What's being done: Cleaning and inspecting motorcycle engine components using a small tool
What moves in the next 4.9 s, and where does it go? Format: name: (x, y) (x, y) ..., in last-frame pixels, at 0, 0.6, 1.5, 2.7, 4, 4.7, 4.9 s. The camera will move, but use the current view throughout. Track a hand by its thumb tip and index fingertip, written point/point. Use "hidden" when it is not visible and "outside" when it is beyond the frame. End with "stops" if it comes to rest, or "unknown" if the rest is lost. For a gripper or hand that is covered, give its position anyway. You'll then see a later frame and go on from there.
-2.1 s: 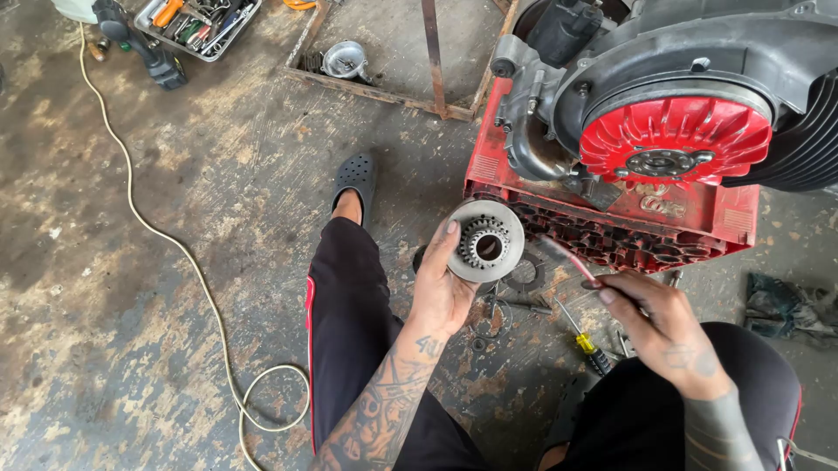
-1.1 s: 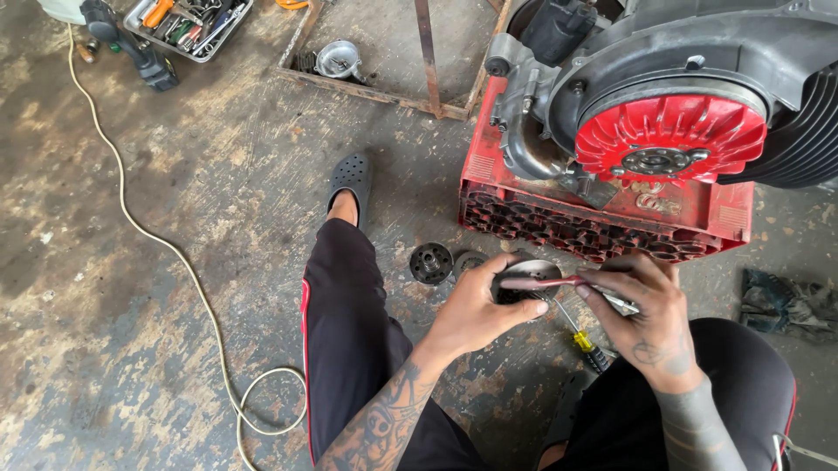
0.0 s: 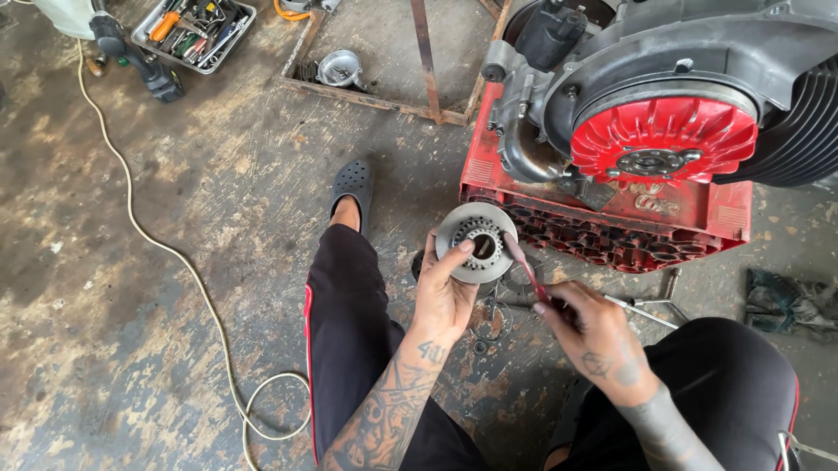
round metal clutch plate with gear: (478, 243) (496, 252) (536, 289) (527, 299) (513, 275) (506, 262) (506, 261)
red toothbrush: (536, 284) (533, 289) (602, 258) (566, 294) (580, 282) (576, 272) (576, 271)
left hand: (466, 250)/(454, 227) (447, 247)/(476, 231) (528, 308)/(524, 262) (531, 326)/(533, 277) (518, 305)/(522, 252) (509, 293)/(499, 239) (508, 292)/(495, 239)
right hand: (543, 313)/(544, 295) (549, 306)/(545, 285) (619, 272)/(626, 252) (589, 305)/(581, 281) (598, 299)/(594, 276) (585, 291)/(584, 270) (585, 290)/(585, 271)

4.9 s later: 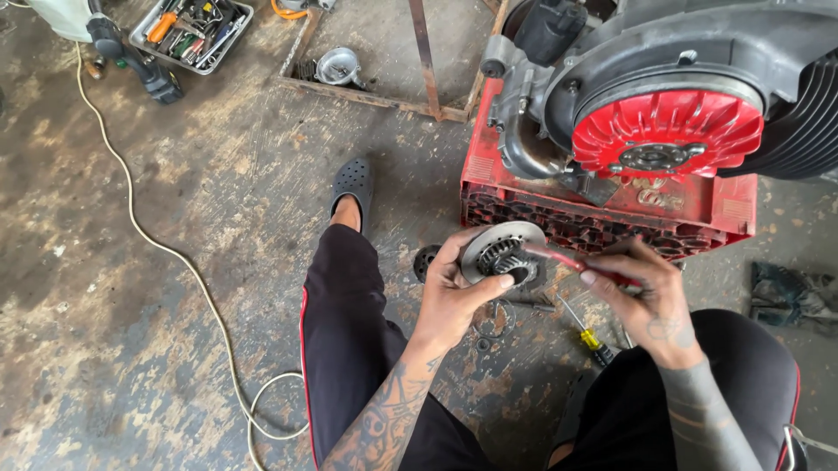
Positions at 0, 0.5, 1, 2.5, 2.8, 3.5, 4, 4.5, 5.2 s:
round metal clutch plate with gear: (504, 255) (487, 247) (491, 255) (521, 262) (477, 233) (477, 235) (503, 243) (483, 233) (493, 242)
red toothbrush: (576, 264) (576, 274) (555, 289) (573, 246) (551, 264) (552, 270) (532, 280) (540, 281) (553, 251)
left hand: (507, 287)/(493, 233) (505, 272)/(484, 226) (506, 277)/(494, 231) (527, 278)/(510, 241) (482, 249)/(458, 216) (437, 242)/(468, 222) (442, 253)/(476, 224) (420, 247)/(460, 220) (495, 260)/(480, 220)
right hand: (585, 283)/(585, 264) (590, 291)/(590, 272) (561, 314)/(557, 276) (593, 252)/(576, 254) (570, 278)/(561, 267) (574, 286)/(569, 267) (547, 292)/(540, 277) (563, 289)/(561, 286) (570, 267)/(568, 266)

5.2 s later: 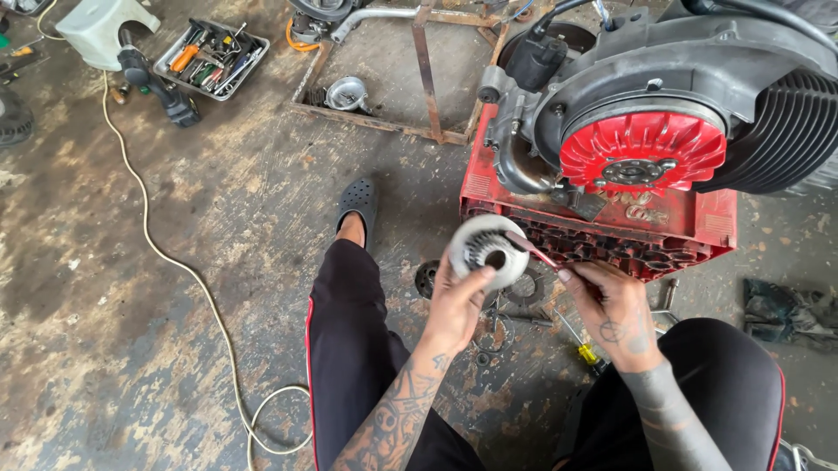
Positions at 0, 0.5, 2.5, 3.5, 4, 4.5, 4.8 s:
round metal clutch plate with gear: (490, 253) (527, 276) (602, 369) (547, 295) (546, 292) (529, 288) (524, 283)
red toothbrush: (546, 260) (563, 268) (652, 315) (552, 314) (573, 296) (575, 281) (582, 295)
left hand: (491, 268)/(477, 233) (529, 308)/(523, 262) outside (515, 296)/(539, 299) (527, 289)/(545, 266) (519, 266)/(543, 256) (502, 277)/(508, 281)
right hand: (562, 274)/(560, 275) (579, 271)/(577, 268) (619, 339)/(626, 376) (567, 326)/(574, 324) (583, 304)/(586, 310) (591, 292)/(594, 297) (587, 299)/(593, 300)

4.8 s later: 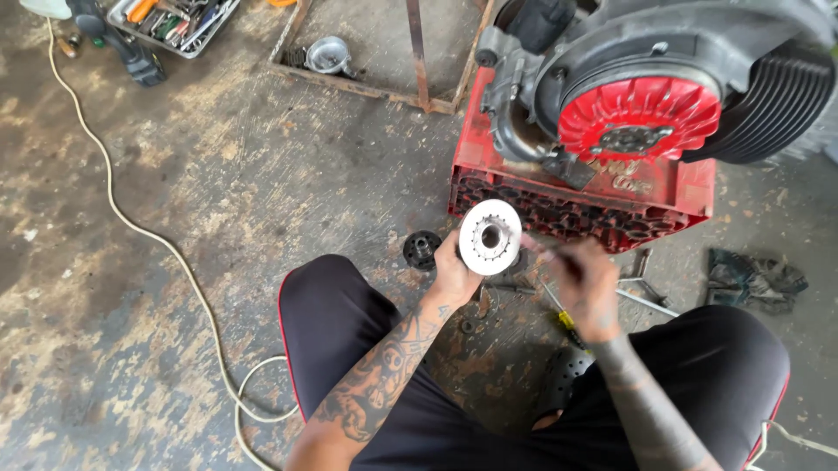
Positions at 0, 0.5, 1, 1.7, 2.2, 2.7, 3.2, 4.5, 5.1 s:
round metal clutch plate with gear: (490, 237) (481, 235) (472, 239) (479, 244) (482, 250) (479, 249) (494, 254) (503, 268) (488, 247)
red toothbrush: (545, 251) (546, 239) (513, 271) (550, 249) (534, 267) (507, 280) (542, 248) (501, 281) (519, 270)
left hand: (468, 230)/(473, 235) (454, 225)/(469, 225) (452, 208)/(464, 232) (454, 228)/(469, 233) (455, 230)/(471, 237) (456, 227)/(468, 235) (467, 238)/(476, 243) (486, 259)/(503, 244) (471, 221)/(480, 238)
right hand: (549, 254)/(555, 255) (564, 248)/(570, 246) (530, 273)/(534, 272) (569, 260)/(575, 258) (547, 273)/(554, 273) (521, 285)/(530, 282) (562, 256)/(566, 261) (522, 287)/(528, 284) (536, 281)/(544, 279)

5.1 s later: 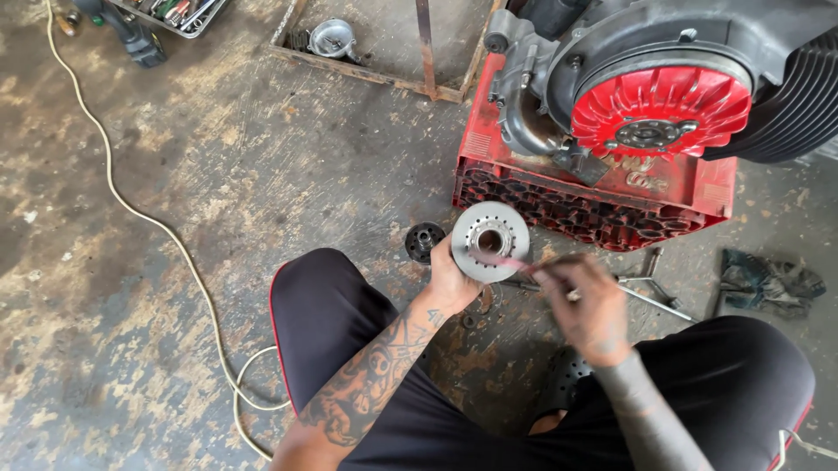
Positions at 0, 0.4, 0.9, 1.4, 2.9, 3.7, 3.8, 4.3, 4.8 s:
round metal clutch plate with gear: (490, 242) (476, 229) (479, 223) (479, 224) (491, 253) (504, 266) (503, 268) (501, 260) (474, 227)
red toothbrush: (521, 266) (554, 248) (531, 255) (514, 270) (549, 251) (548, 245) (553, 243) (524, 258) (506, 269)
left hand: (472, 215)/(481, 232) (451, 213)/(463, 224) (455, 220)/(470, 210) (454, 222)/(465, 196) (472, 221)/(494, 229) (509, 229)/(534, 229) (512, 227)/(538, 227) (491, 242)/(501, 244) (450, 218)/(461, 222)
right hand: (538, 277)/(546, 275) (568, 254)/(578, 260) (546, 262)/(558, 268) (532, 278)/(542, 283) (568, 261)/(578, 265) (565, 256)/(574, 262) (573, 254)/(578, 261) (542, 265)/(552, 269) (520, 276)/(527, 278)

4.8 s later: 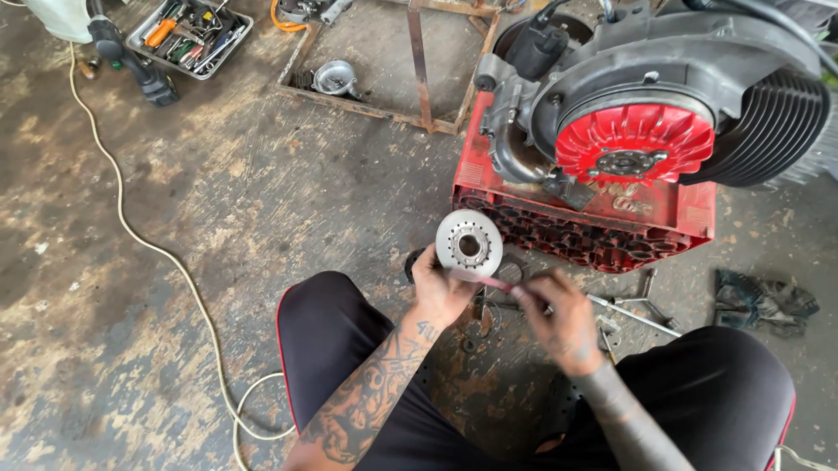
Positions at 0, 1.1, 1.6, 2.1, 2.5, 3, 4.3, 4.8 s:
red toothbrush: (500, 285) (492, 287) (516, 270) (515, 267) (516, 273) (523, 267) (501, 281) (517, 269)
left hand: (446, 236)/(457, 239) (433, 242)/(440, 243) (430, 237)/(441, 239) (432, 238)/(446, 237) (432, 230)/(450, 236) (433, 239)/(459, 230) (427, 240)/(456, 226) (431, 243)/(459, 233)
right hand: (514, 292)/(521, 294) (505, 297)/(513, 297) (530, 282)/(541, 288) (532, 279)/(541, 283) (530, 285)/(540, 289) (539, 281)/(548, 278) (525, 298)/(530, 294) (537, 287)/(547, 284)

